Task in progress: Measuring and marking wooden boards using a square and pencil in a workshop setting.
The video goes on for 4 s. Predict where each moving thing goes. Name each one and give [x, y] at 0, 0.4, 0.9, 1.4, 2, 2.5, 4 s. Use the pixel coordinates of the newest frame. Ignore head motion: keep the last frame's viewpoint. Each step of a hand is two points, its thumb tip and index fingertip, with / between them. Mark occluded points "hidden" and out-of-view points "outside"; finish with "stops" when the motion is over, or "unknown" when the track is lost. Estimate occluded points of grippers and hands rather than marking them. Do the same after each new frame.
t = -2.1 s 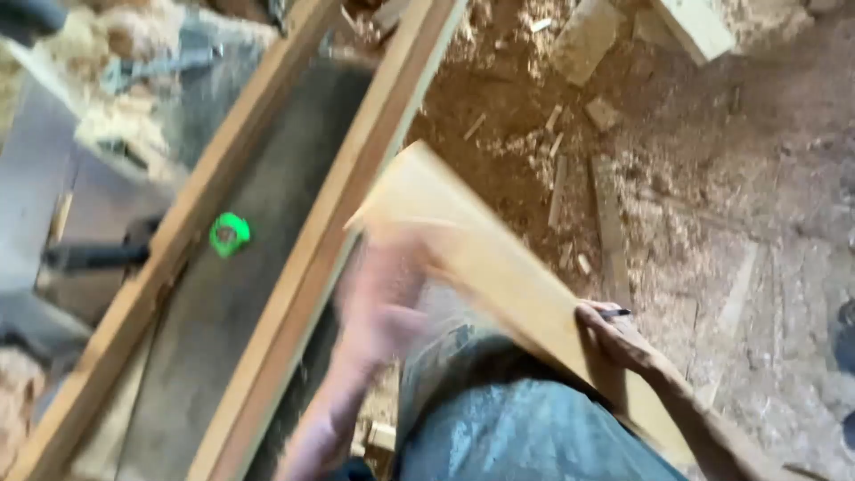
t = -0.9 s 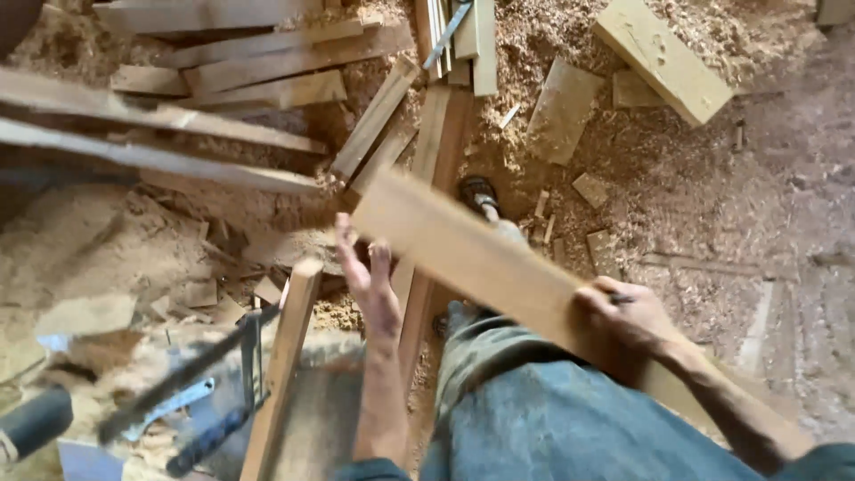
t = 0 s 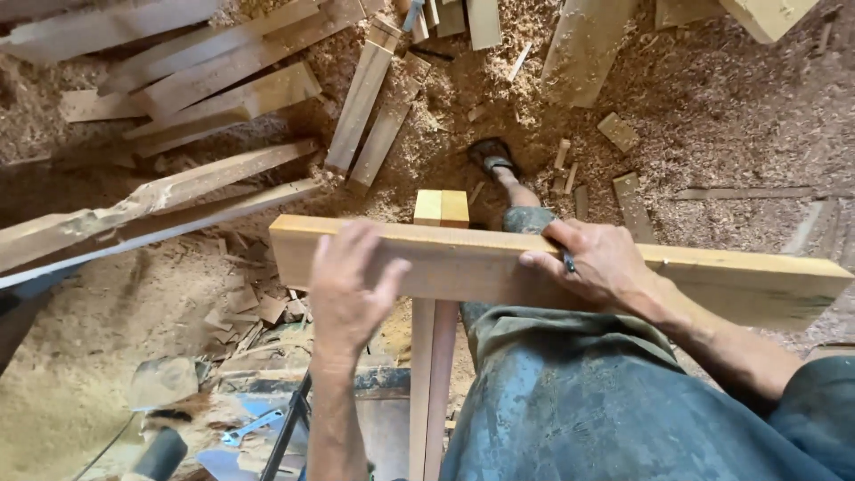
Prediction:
flat wooden board with dark-streaked end: [548, 271] [568, 241] [613, 96] [544, 40] [550, 37] stops
dark marking pen: [568, 262] [665, 249] [604, 175] [542, 99] [441, 158] [450, 130] [483, 205]
left hand: [406, 260]/[387, 227] [396, 305]/[331, 292] [455, 270]/[424, 257] [472, 308]/[419, 293] [476, 291]/[420, 292] [477, 286]/[416, 290] [466, 287]/[415, 290]
right hand: [529, 260]/[547, 243] [616, 242]/[612, 241] [605, 47]/[607, 80] [499, 78]/[488, 91] [400, 163]/[403, 163] [413, 124]/[405, 133] [468, 225]/[449, 210]

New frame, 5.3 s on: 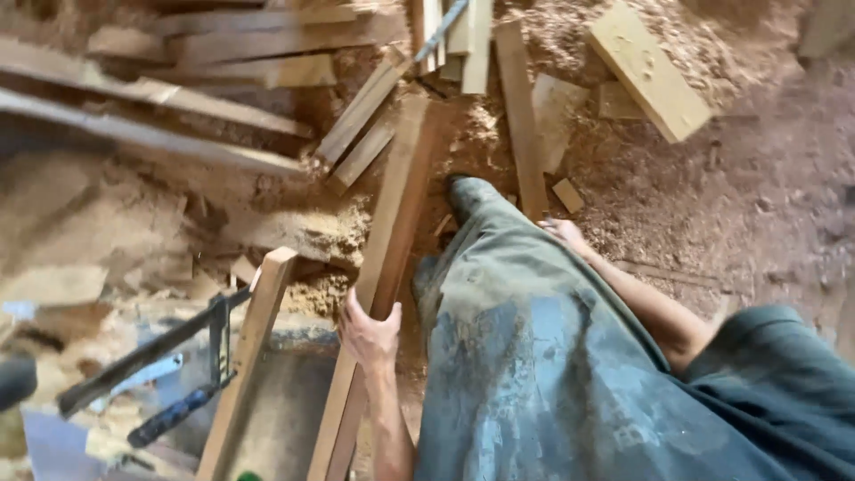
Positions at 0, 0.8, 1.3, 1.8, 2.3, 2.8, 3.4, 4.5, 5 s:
flat wooden board with dark-streaked end: [520, 123] [520, 123] [520, 123] [523, 96] [620, 40] [531, 220] [474, 213] [449, 101] [442, 84]
dark marking pen: hidden [646, 225] [642, 216] [646, 214] [659, 213] [685, 210] [542, 189] [476, 119] [472, 103]
left hand: [397, 309]/[352, 286] [531, 276]/[516, 266] [538, 138]/[498, 136] [538, 127]/[501, 116] [652, 88]/[598, 67] [546, 239]/[513, 221] [348, 170]/[352, 199] [395, 148]/[376, 69] [370, 166]/[405, 83]
right hand: [542, 216]/[535, 222] [634, 226]/[648, 230] [621, 213]/[616, 215] [627, 216]/[619, 218] [609, 141]/[607, 146] [657, 224]/[653, 233] [524, 200]/[542, 205] [460, 125]/[458, 104] [450, 104]/[439, 88]

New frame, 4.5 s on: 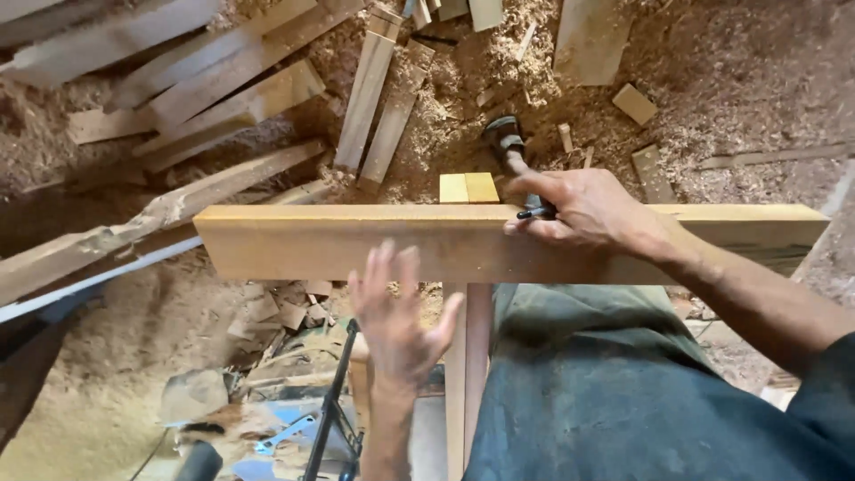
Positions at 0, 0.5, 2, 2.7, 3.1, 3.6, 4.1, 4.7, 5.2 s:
flat wooden board with dark-streaked end: [508, 244] [499, 245] [493, 243] [487, 240] [485, 241] [477, 243] [442, 219] [446, 207] [447, 192]
dark marking pen: [537, 211] [533, 222] [535, 220] [537, 219] [539, 219] [539, 213] [503, 268] [460, 336] [469, 331]
left hand: [455, 290]/[411, 247] [428, 291]/[439, 201] [430, 291]/[441, 206] [431, 288]/[442, 205] [432, 287]/[441, 204] [460, 239]/[437, 211] [483, 225]/[453, 166] [494, 219]/[458, 166] [500, 166]/[462, 136]
right hand: [519, 230]/[507, 188] [508, 237]/[484, 199] [507, 231]/[483, 203] [511, 227]/[488, 201] [515, 228]/[494, 203] [518, 227]/[498, 202] [543, 354]/[526, 356] [475, 353]/[465, 347] [484, 347]/[468, 345]

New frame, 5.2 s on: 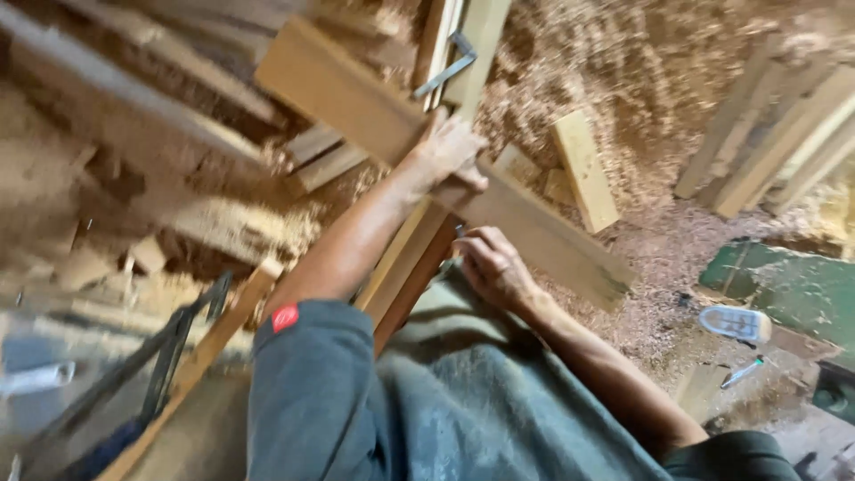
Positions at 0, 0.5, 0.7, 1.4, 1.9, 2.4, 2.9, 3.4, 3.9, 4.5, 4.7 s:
flat wooden board with dark-streaked end: [448, 167] [455, 176] [454, 178] [460, 175] [450, 176] [445, 170] [447, 169] [445, 168] [458, 184] [544, 333] [520, 409]
dark marking pen: [461, 234] [478, 231] [465, 221] [473, 224] [461, 222] [449, 219] [474, 239] [517, 269] [548, 203] [513, 295] [498, 334]
left hand: [497, 165]/[488, 131] [476, 193]/[467, 150] [476, 191]/[463, 153] [474, 178]/[466, 144] [472, 174]/[471, 136] [475, 183]/[464, 152] [475, 183]/[462, 150] [471, 180]/[461, 150] [479, 180]/[459, 136] [509, 339]/[461, 324] [498, 445]/[465, 449]
right hand: [463, 255]/[454, 246] [473, 255]/[470, 250] [461, 247]/[458, 241] [470, 243]/[468, 247] [528, 287]/[526, 287] [450, 239]/[442, 233] [477, 267]/[469, 260] [516, 293]/[515, 286] [525, 201]/[529, 201] [564, 300]/[570, 271] [512, 400]/[513, 344]

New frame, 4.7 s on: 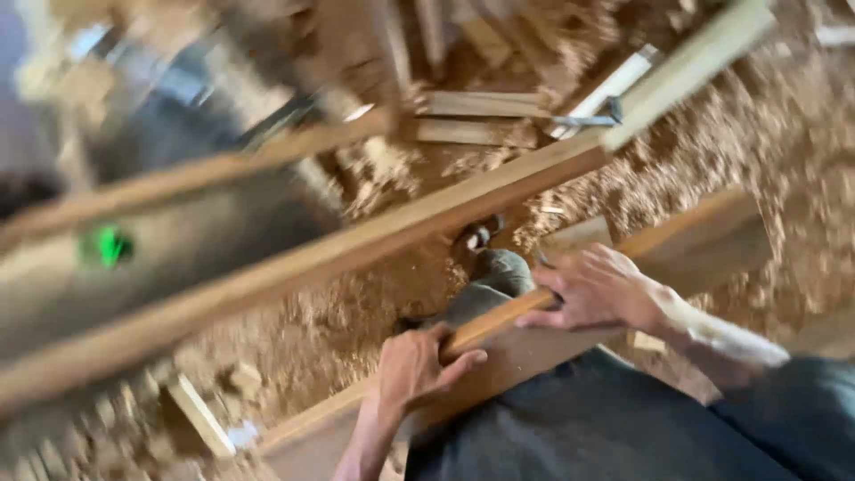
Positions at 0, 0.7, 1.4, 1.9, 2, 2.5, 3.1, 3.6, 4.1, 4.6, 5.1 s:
flat wooden board with dark-streaked end: [521, 341] outside outside outside outside outside outside outside outside outside outside
dark marking pen: [545, 262] outside outside outside outside outside outside outside outside outside outside
left hand: [483, 354]/[444, 352] outside outside outside outside outside outside outside outside outside outside
right hand: [521, 323]/[549, 287] outside outside outside outside outside outside outside outside outside outside

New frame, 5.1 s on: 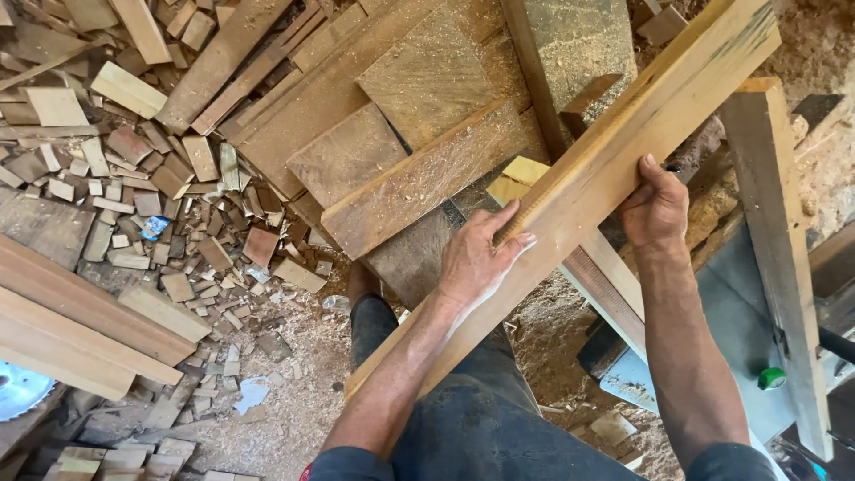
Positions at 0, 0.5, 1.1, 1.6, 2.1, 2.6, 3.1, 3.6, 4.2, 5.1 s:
flat wooden board with dark-streaked end: [564, 203] [561, 205] [579, 218] [583, 220] [567, 201] [565, 202] [570, 217] [303, 338] [394, 342] [420, 311]
dark marking pen: [671, 168] [662, 170] [627, 285] [602, 281] [586, 294] [596, 296] [600, 357] [472, 384] [463, 364] [496, 461]
left hand: [528, 241]/[513, 207] [529, 241]/[514, 208] [541, 243]/[520, 206] [534, 245]/[522, 206] [517, 233]/[505, 201] [517, 235]/[504, 202] [528, 244]/[500, 208] [209, 415]/[210, 383] [345, 345]/[327, 330] [429, 358]/[404, 339]
right hand: [648, 152]/[639, 154] [685, 162]/[664, 158] [629, 279]/[629, 272] [598, 285]/[600, 272] [586, 296]/[579, 282] [593, 289]/[586, 277] [593, 354]/[583, 350] [455, 385]/[445, 387] [473, 365]/[461, 361] [494, 458]/[494, 452]

